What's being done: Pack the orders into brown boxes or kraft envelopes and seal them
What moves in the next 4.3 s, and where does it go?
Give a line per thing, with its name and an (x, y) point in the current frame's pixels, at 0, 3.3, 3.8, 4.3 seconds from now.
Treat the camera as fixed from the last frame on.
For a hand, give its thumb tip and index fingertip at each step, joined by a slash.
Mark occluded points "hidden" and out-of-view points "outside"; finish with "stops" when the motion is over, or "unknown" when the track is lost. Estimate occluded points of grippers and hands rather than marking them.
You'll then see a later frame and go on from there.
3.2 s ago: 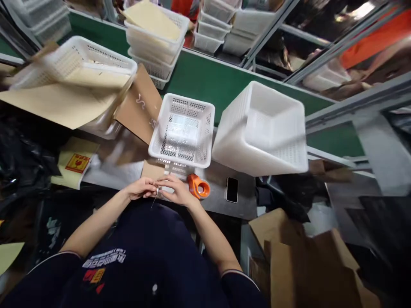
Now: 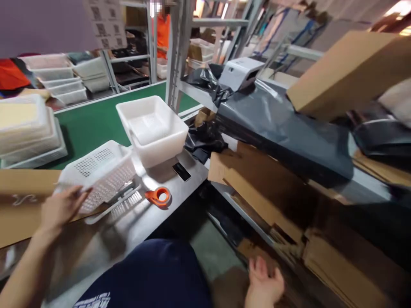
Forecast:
white perforated basket: (100, 174) outside stops
brown cardboard box with logo: (26, 204) hidden hidden (48, 274)
stack of white baskets with kraft envelopes: (27, 130) (27, 130) (28, 128) (57, 152)
right hand: (275, 269)/(271, 266) (76, 159)/(68, 153) (73, 152)/(68, 150) (106, 177)/(102, 173)

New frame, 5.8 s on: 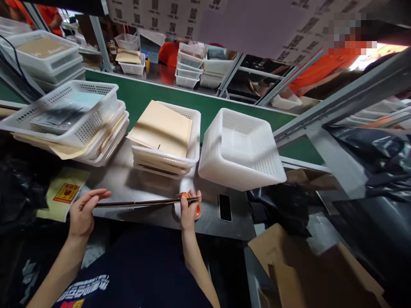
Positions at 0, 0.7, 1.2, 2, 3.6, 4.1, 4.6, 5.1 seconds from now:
brown cardboard box with logo: (141, 203) (139, 202) (146, 210) (146, 207) (140, 206) (139, 204) (143, 204) (143, 204)
orange tape dispenser: (195, 208) (195, 208) (195, 208) (195, 208) (151, 205) (146, 204) (146, 205) (143, 202)
left hand: (99, 193)/(103, 190) (99, 193)/(99, 183) (132, 202)/(125, 181) (112, 222)/(125, 192) (120, 194)/(122, 196) (123, 192)/(124, 199) (111, 197)/(112, 203) unknown
right hand: (183, 196)/(198, 191) (169, 207)/(182, 187) (169, 199)/(170, 186) (171, 230)/(171, 204) (149, 219)/(152, 212) (146, 218)/(149, 213) (143, 211)/(151, 210) (141, 210)/(150, 209)

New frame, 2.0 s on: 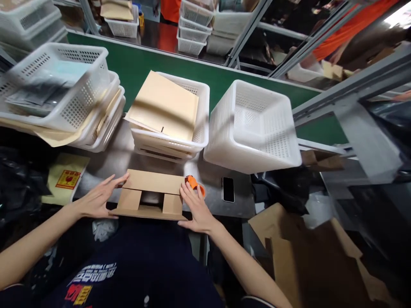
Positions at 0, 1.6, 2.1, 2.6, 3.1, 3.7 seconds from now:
orange tape dispenser: (196, 187) (153, 193) (149, 193) (149, 193) (146, 191) (159, 195)
left hand: (119, 210)/(128, 180) (123, 183)/(126, 184) (126, 182)/(128, 188) (115, 185)/(116, 190) unknown
right hand: (178, 216)/(177, 191) (157, 210)/(159, 201) (154, 209)/(156, 202) (150, 201)/(158, 200) (148, 201)/(156, 198) (159, 205)/(168, 202)

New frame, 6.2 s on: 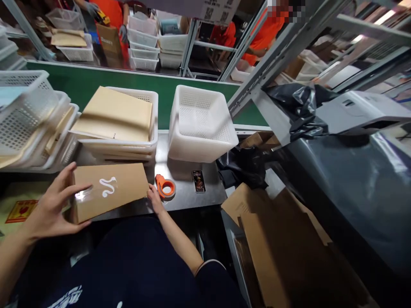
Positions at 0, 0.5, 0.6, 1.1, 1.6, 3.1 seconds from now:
brown cardboard box with logo: (110, 190) (124, 190) (125, 191) (127, 187) (123, 183) (81, 172)
beauty-print pouches: outside outside outside outside outside (148, 157)
left hand: (91, 213)/(95, 184) (113, 214)/(104, 191) (91, 205)/(75, 184) (3, 113)/outside outside (90, 139)/(96, 145)
right hand: (145, 190)/(144, 186) (89, 223)/(93, 216) (92, 217)/(92, 210) (144, 180)/(154, 168) (141, 176)/(154, 163) (146, 144)/(151, 146)

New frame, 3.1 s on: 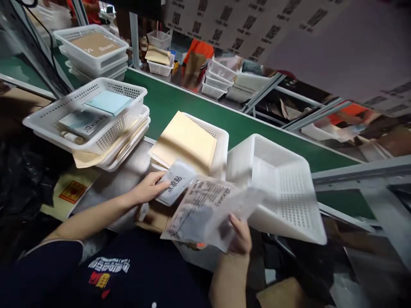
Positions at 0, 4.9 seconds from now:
beauty-print pouches: (209, 211) (221, 238)
light blue product box: (83, 122) (165, 224)
left hand: (174, 184)/(171, 187) (146, 230)/(167, 211)
right hand: (224, 209)/(220, 204) (225, 246)/(223, 238)

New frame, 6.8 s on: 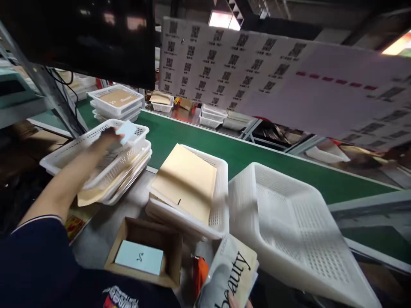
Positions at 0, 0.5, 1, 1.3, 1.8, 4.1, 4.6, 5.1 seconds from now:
beauty-print pouches: hidden hidden hidden (233, 288) (224, 293) hidden (218, 269) (240, 294)
light blue product box: (125, 134) (132, 185) (144, 282) (159, 252) (151, 248) (161, 254) stops
small white-capped bottle: (81, 175) (81, 175) (81, 175) (81, 175) (81, 175) (81, 175) (129, 212) (177, 249)

